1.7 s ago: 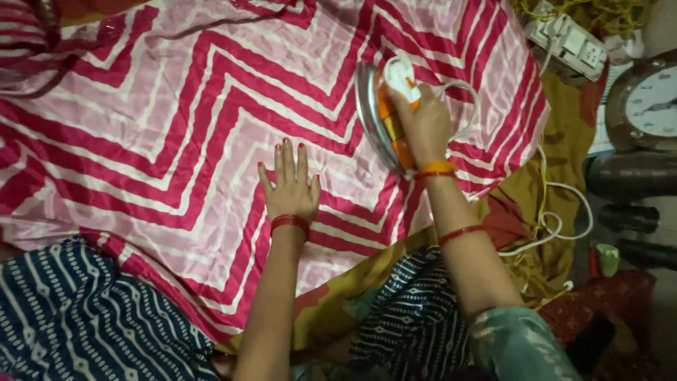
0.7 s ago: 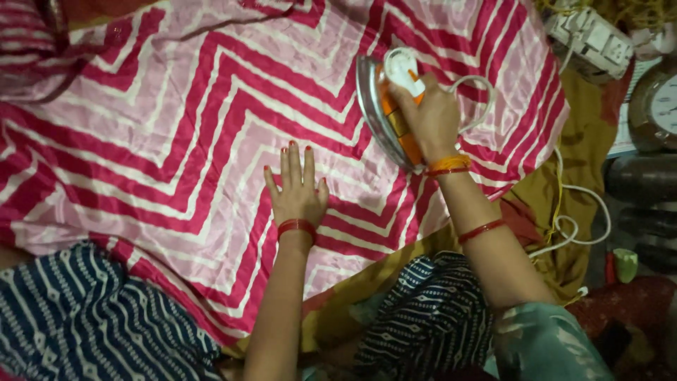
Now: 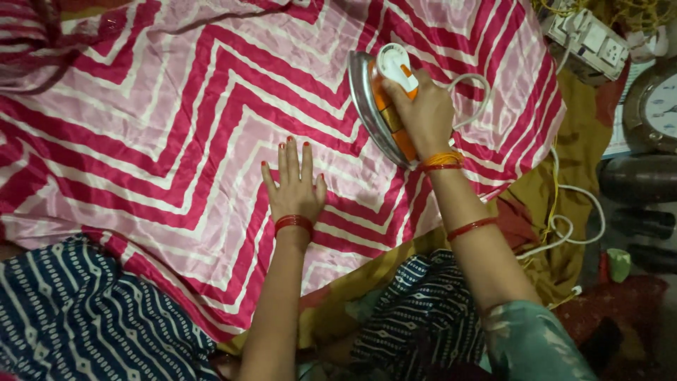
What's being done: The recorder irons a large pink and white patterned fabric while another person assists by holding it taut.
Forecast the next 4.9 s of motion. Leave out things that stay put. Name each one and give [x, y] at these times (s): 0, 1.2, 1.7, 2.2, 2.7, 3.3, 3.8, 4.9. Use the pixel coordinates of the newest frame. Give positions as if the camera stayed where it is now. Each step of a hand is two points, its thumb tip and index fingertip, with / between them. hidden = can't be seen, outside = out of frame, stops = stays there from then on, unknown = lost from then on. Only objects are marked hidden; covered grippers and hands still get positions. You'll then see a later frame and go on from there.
white and orange electric iron: [388, 106] [369, 106] [376, 152] [382, 151] [378, 167] [322, 188] [227, 120] [127, 83]
large pink and white zigzag fabric: [259, 143] [259, 143] [259, 143] [259, 143] [259, 143] [258, 139] [222, 148] [203, 146]
left hand: [319, 176]/[305, 142] [317, 177]/[303, 145] [318, 204]/[306, 172] [316, 241]/[301, 202] [302, 195]/[288, 175] [141, 164]/[102, 141] [16, 125]/outside [109, 170]/[21, 103]
right hand: [383, 84]/[408, 78] [363, 86]/[390, 82] [362, 139]/[386, 131] [372, 130]/[387, 122] [368, 149]/[388, 139] [314, 195]/[327, 159] [220, 127]/[235, 85] [113, 85]/[131, 47]

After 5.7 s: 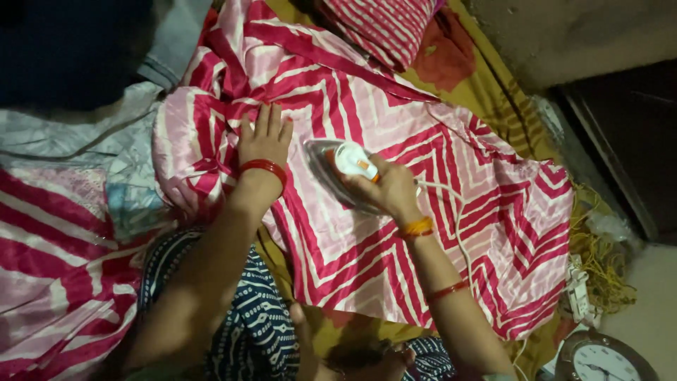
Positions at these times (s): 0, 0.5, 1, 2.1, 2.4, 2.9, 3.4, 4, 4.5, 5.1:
white and orange electric iron: [350, 175] [344, 159] [352, 137] [315, 214] [313, 195] [316, 175] [325, 197] [362, 180] [367, 185] [364, 224]
left hand: [275, 146]/[289, 115] [279, 151]/[291, 114] [281, 156]/[297, 114] [273, 176]/[274, 166] [273, 179]/[271, 169] [306, 149]/[301, 156] [343, 204]/[322, 170] [376, 177]/[370, 150] [385, 177]/[380, 144] [376, 222]/[370, 189]
right hand: [348, 177]/[367, 154] [341, 156]/[366, 152] [350, 126]/[375, 127] [312, 208]/[332, 202] [308, 185]/[332, 187] [314, 157]/[337, 162] [375, 221]/[372, 211] [371, 200]/[391, 181] [370, 220]/[392, 202] [370, 236]/[390, 219]

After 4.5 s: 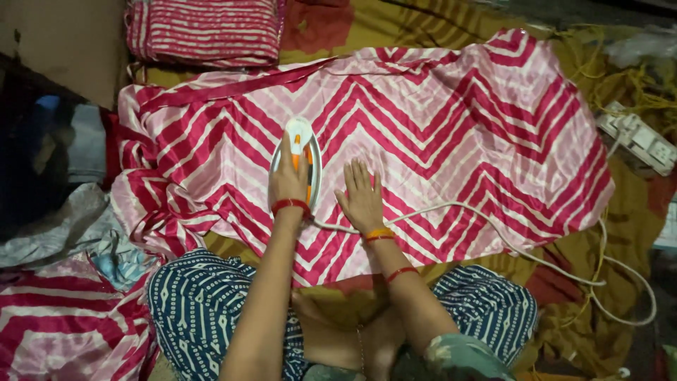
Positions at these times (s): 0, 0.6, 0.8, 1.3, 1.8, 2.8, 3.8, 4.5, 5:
white and orange electric iron: [296, 169] [316, 201] [319, 185] [321, 176] [325, 221] [323, 192] [326, 191] [313, 167] [333, 210]
left hand: [305, 153]/[284, 130] [325, 193]/[304, 170] [324, 176]/[304, 154] [326, 163]/[306, 141] [329, 214]/[307, 194] [328, 179]/[306, 158] [328, 180]/[307, 161] [255, 239]/[229, 241] [268, 232]/[255, 233]
right hand: [336, 190]/[347, 163] [346, 202]/[357, 178] [347, 203]/[357, 179] [349, 201]/[360, 177] [350, 206]/[358, 183] [357, 202]/[361, 178] [354, 180]/[351, 175] [310, 153]/[324, 140] [337, 210]/[347, 191]

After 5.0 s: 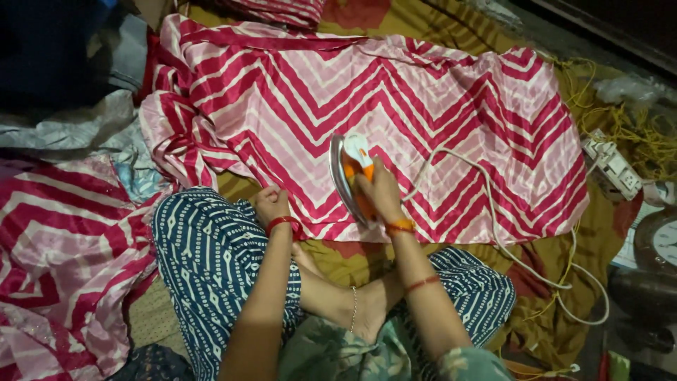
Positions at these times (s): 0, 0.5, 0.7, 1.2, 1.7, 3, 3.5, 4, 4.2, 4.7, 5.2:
white and orange electric iron: [354, 176] [370, 168] [381, 178] [395, 213] [396, 220] [292, 211] [318, 229] [305, 211] [305, 207] [319, 214] [327, 198]
left hand: [283, 189]/[269, 188] [277, 191]/[262, 189] [291, 191]/[286, 192] [296, 181]/[289, 181] [242, 174]/[231, 153] [220, 197]/[215, 160] [245, 182]/[243, 157] [269, 208]/[270, 206] [273, 217]/[271, 206] [277, 207]/[277, 177] [291, 220]/[289, 179]
right hand: [358, 176]/[370, 160] [376, 164]/[389, 151] [385, 175]/[399, 164] [403, 220]/[402, 201] [409, 226]/[406, 208] [280, 218]/[296, 199] [313, 240]/[323, 216] [300, 215]/[314, 195] [299, 209]/[319, 191] [317, 215]/[336, 207] [324, 192]/[345, 184]

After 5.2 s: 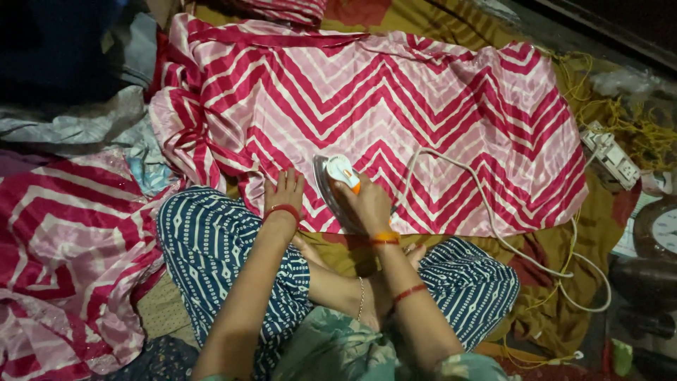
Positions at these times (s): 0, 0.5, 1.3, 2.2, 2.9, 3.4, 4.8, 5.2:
white and orange electric iron: [340, 190] [350, 198] [355, 205] [358, 189] [355, 171] [351, 197] [352, 194] [355, 170]
left hand: [302, 214]/[300, 174] [303, 218]/[302, 172] [310, 217]/[311, 177] [310, 216]/[313, 178] [312, 216]/[317, 176] stops
right hand: [337, 184]/[356, 178] [348, 198]/[367, 193] [353, 203]/[374, 205] [357, 183]/[378, 183] [352, 162]/[372, 165] [349, 193]/[369, 190] [349, 190]/[371, 187] [351, 161]/[372, 168]

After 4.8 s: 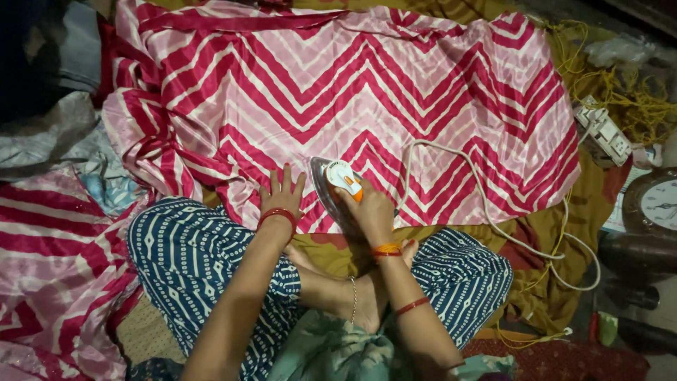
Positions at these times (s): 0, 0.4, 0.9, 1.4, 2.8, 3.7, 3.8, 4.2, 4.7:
white and orange electric iron: [340, 193] [341, 168] [342, 197] [343, 164] [344, 174] [282, 156] [281, 163] [266, 163] [262, 150]
left hand: [298, 212]/[302, 172] [301, 214]/[303, 172] [305, 211]/[302, 171] [306, 211]/[304, 170] [281, 197]/[278, 164] [251, 194]/[250, 172] [251, 193]/[252, 175] [253, 209]/[250, 179] [260, 200]/[252, 178]
right hand: [337, 190]/[360, 184] [337, 158]/[359, 164] [340, 194]/[362, 190] [339, 155]/[360, 154] [341, 166]/[358, 162] [276, 148]/[301, 148] [274, 154]/[296, 150] [261, 161]/[283, 149] [253, 140]/[279, 133]

